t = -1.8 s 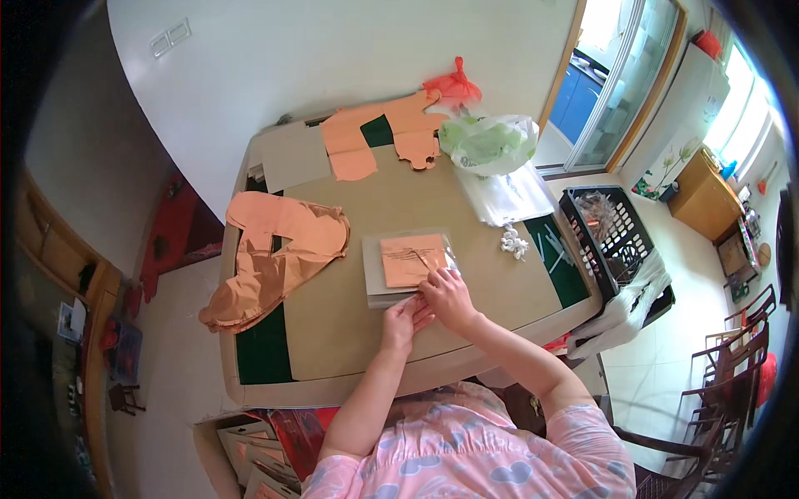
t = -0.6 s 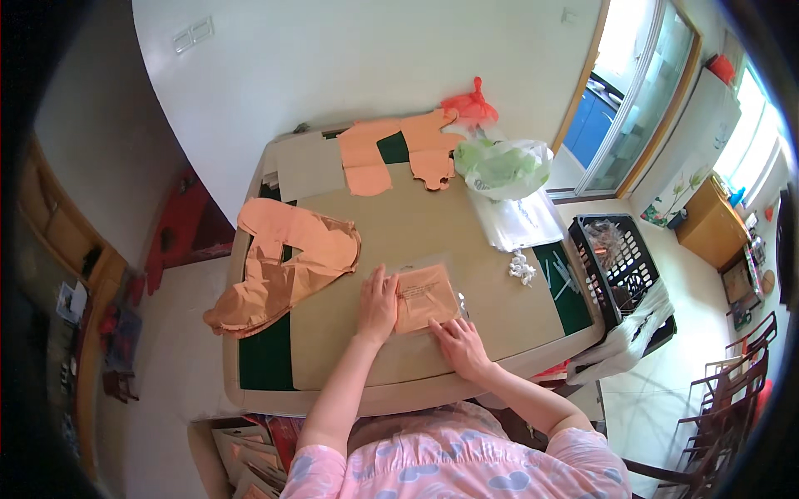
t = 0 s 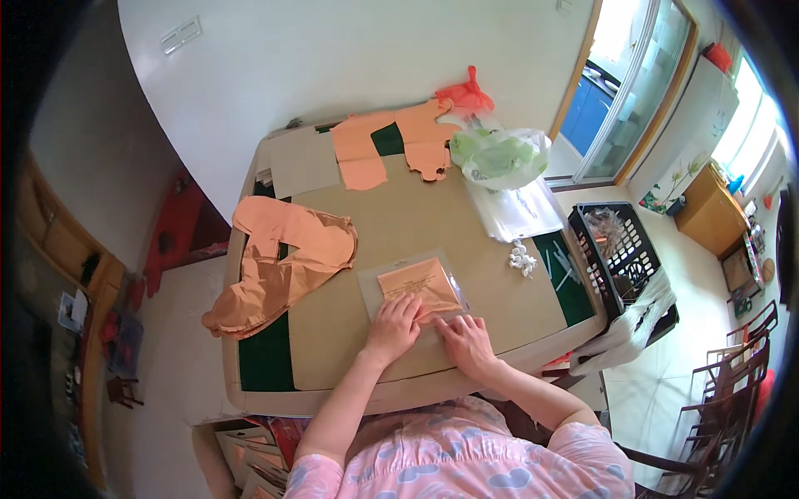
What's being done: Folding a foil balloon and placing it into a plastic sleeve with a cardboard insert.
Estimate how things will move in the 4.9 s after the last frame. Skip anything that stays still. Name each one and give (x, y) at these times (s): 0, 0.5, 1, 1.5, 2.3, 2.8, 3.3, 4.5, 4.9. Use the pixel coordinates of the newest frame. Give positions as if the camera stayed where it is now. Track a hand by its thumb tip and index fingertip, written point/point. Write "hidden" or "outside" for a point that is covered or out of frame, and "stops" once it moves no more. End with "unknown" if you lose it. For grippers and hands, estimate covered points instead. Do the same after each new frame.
left hand: (418, 323)/(418, 301) (413, 313)/(418, 298) (415, 309)/(416, 298) (413, 328)/(421, 302) (411, 313)/(417, 298) (413, 308)/(415, 297) stops
right hand: (449, 341)/(439, 317) (453, 339)/(438, 317) (455, 337)/(439, 317) (451, 335)/(431, 315) (453, 336)/(439, 315) (442, 336)/(426, 316) (426, 326)/(425, 318) (445, 357)/(438, 345) (436, 333)/(429, 316)

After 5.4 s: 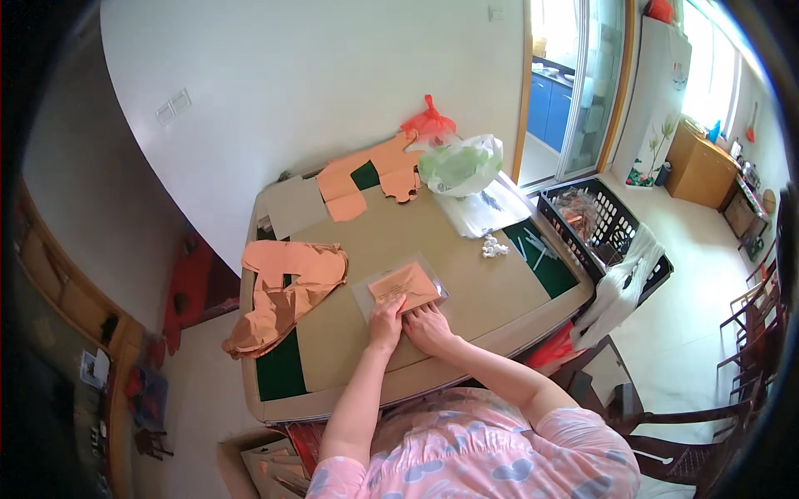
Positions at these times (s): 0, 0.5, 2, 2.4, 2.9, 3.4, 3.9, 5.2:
clear plastic sleeve with folded copper balloon and cardboard insert: (399, 289) (402, 293) (406, 300) (410, 301) (406, 299) (409, 298) (405, 304) (405, 306)
left hand: (401, 309)/(404, 296) (420, 324)/(415, 302) (400, 348)/(387, 322) (397, 345)/(384, 326) (397, 342)/(384, 321) (398, 337)/(389, 317) (453, 321)/(449, 316) (457, 322)/(450, 320)
right hand: (406, 324)/(405, 307) (507, 285)/(506, 283) (418, 347)/(413, 339) (426, 353)/(414, 343) (450, 317)/(445, 311) (462, 306)/(466, 305) (456, 309)/(457, 315) (457, 310)/(458, 317)

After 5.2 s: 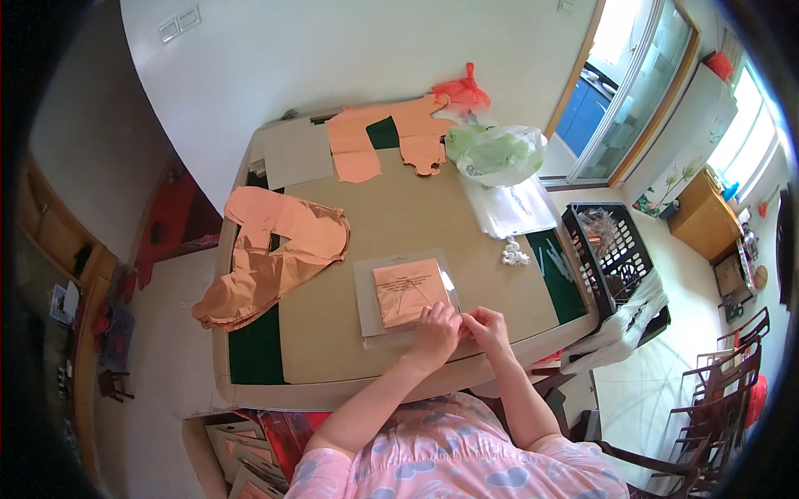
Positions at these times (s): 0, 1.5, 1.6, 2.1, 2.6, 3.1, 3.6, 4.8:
clear plastic sleeve with folded copper balloon and cardboard insert: (406, 294) (424, 288) (424, 288) (424, 288) (424, 288) (424, 288) (424, 288) (423, 295)
left hand: (462, 329)/(456, 325) (166, 332)/(169, 322) (167, 335)/(167, 324) (254, 329)/(250, 329) (239, 280)/(229, 262) (183, 368)/(175, 363) (193, 351)/(193, 353) (396, 352)/(393, 331)
right hand: (463, 314)/(462, 321) (480, 312)/(481, 318) (478, 311)/(479, 317) (476, 321)/(470, 313) (474, 328)/(473, 323) stops

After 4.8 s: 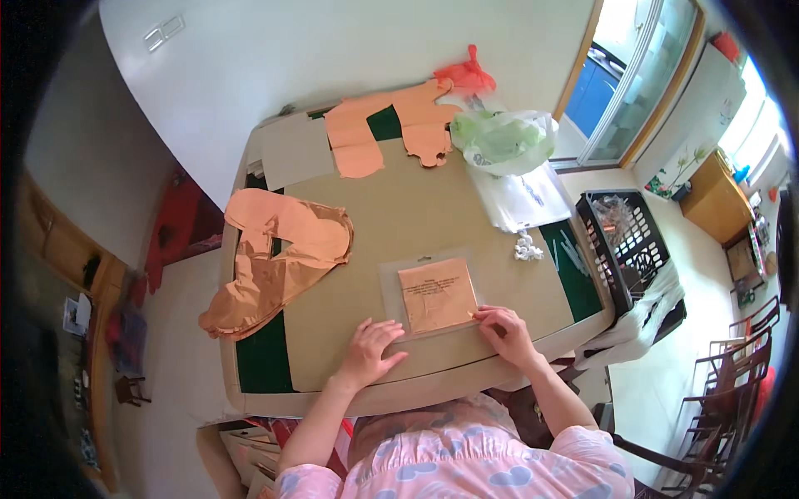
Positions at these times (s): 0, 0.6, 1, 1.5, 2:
left hand: (405, 355)/(402, 334) (403, 338)/(398, 336) (398, 333)/(395, 330) (412, 337)/(412, 329) (409, 354)/(405, 332)
right hand: (484, 326)/(484, 323) (478, 315)/(479, 306) (493, 306)/(491, 295) (434, 348)/(426, 326) (486, 328)/(482, 310)

